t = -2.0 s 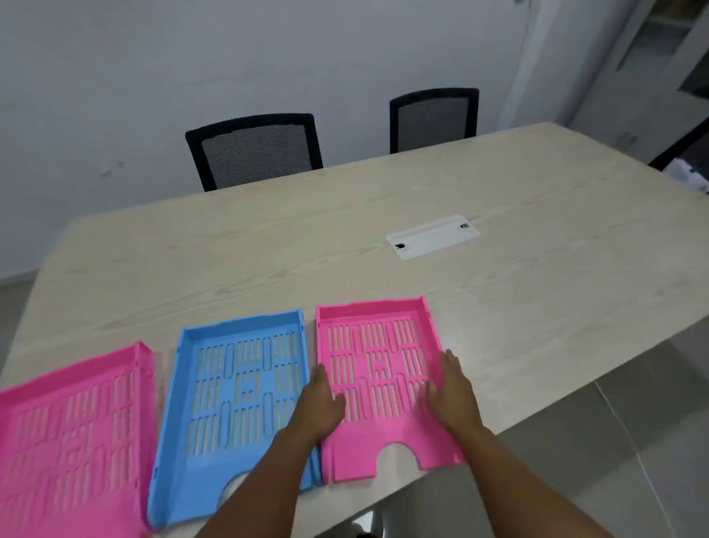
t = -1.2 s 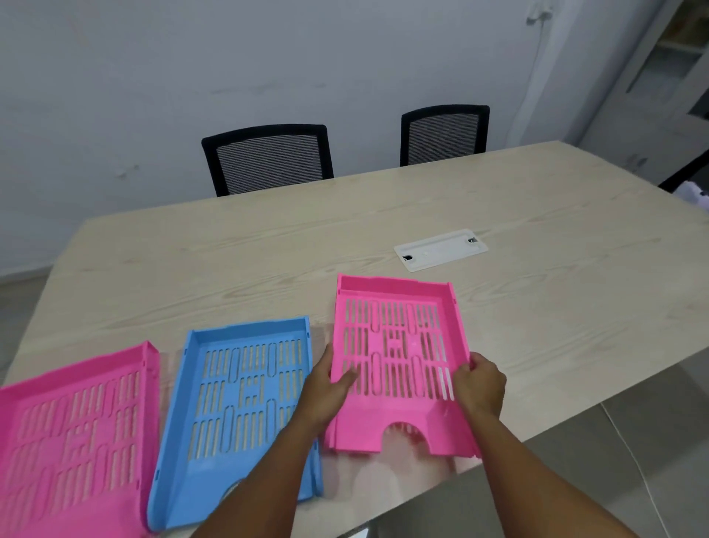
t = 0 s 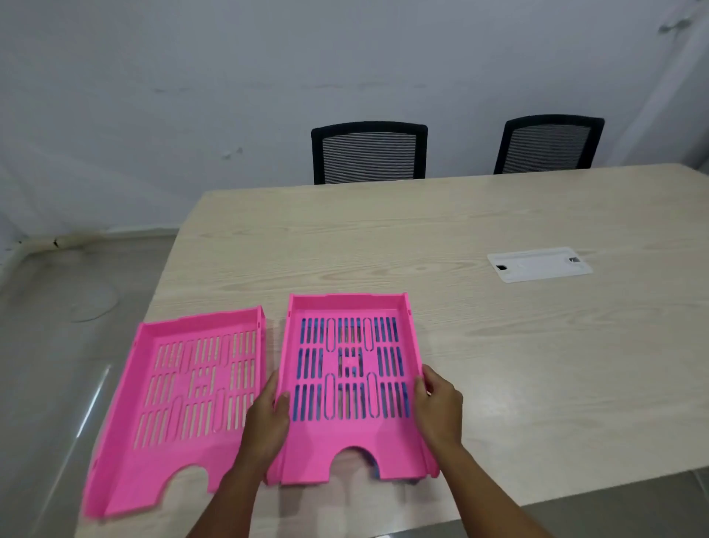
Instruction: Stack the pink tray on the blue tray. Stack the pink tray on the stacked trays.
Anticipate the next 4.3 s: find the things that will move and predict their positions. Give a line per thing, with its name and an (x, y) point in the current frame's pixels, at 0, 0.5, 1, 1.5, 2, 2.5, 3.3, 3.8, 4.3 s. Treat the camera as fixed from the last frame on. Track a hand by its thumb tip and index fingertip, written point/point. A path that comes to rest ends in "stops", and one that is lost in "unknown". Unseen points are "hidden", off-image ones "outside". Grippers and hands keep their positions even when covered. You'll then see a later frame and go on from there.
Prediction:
pink plastic tray: (350, 375) (354, 368) (362, 360) (365, 354) stops
pink plastic tray: (197, 396) (197, 396) (197, 396) (197, 396) (197, 396) (198, 397) (280, 332) (362, 340) (366, 338)
left hand: (289, 392)/(281, 363) (292, 386)/(283, 361) (306, 376)/(299, 353) (298, 365)/(287, 342) (151, 410)/(146, 384) (113, 460)/(99, 446) (201, 386)/(199, 359) (295, 370)/(294, 341) (303, 366)/(301, 337)
right hand: (421, 380)/(411, 387) (427, 368)/(413, 371) (433, 357)/(422, 349) (408, 336)/(407, 320) (265, 364)/(271, 344) (245, 415)/(248, 403) (351, 336)/(348, 313) (435, 352)/(424, 330) (440, 352)/(428, 331)

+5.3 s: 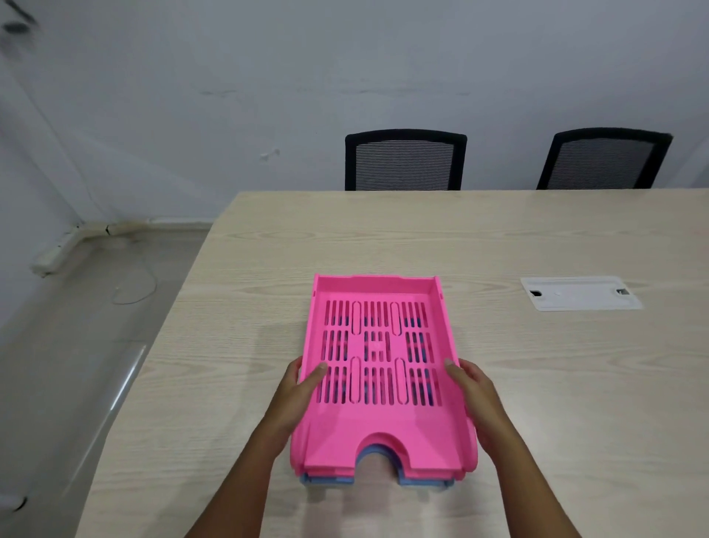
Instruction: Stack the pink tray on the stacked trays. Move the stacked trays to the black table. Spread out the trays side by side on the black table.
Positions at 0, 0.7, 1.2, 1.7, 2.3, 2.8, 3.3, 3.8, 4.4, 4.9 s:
pink plastic tray: (378, 372) (374, 377) (235, 419) outside outside outside outside outside stops
blue plastic tray: (378, 379) (374, 385) (243, 422) outside outside outside outside outside stops
pink plastic tray: (378, 362) (373, 369) (230, 415) outside outside outside outside outside outside outside
left hand: (324, 361)/(310, 358) (321, 382)/(330, 385) (154, 488)/(172, 470) outside outside unknown
right hand: (443, 360)/(445, 363) (436, 363)/(421, 369) (295, 378)/(282, 391) outside outside outside outside outside outside outside

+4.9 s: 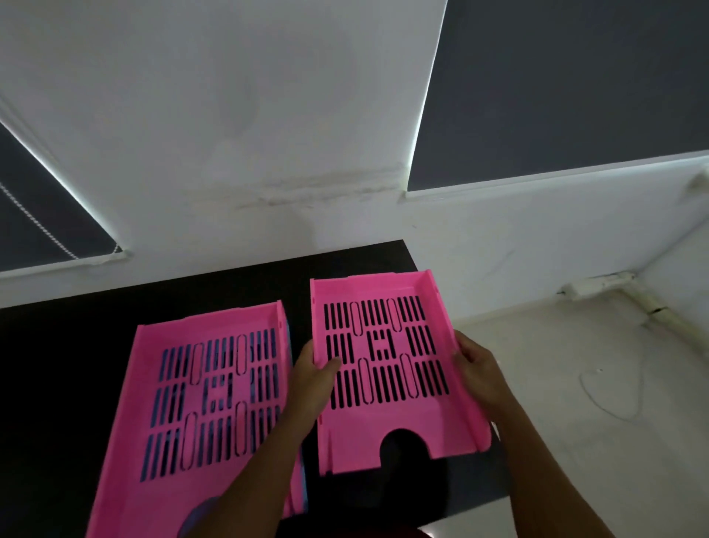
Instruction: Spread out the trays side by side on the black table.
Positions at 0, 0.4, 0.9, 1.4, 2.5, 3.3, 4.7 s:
pink plastic tray: (214, 408) (214, 408) (214, 408) (224, 407) (74, 439) (101, 444) (101, 444)
left hand: (338, 363)/(332, 342) (344, 370)/(326, 360) (315, 342)/(298, 319) (141, 401)/(123, 374) outside outside (155, 453)/(138, 411)
right hand: (445, 340)/(433, 338) (445, 355)/(431, 357) (398, 326)/(403, 308) (269, 384)/(273, 360) (71, 427)/(63, 413) (100, 414)/(109, 398) (294, 406)/(292, 410)

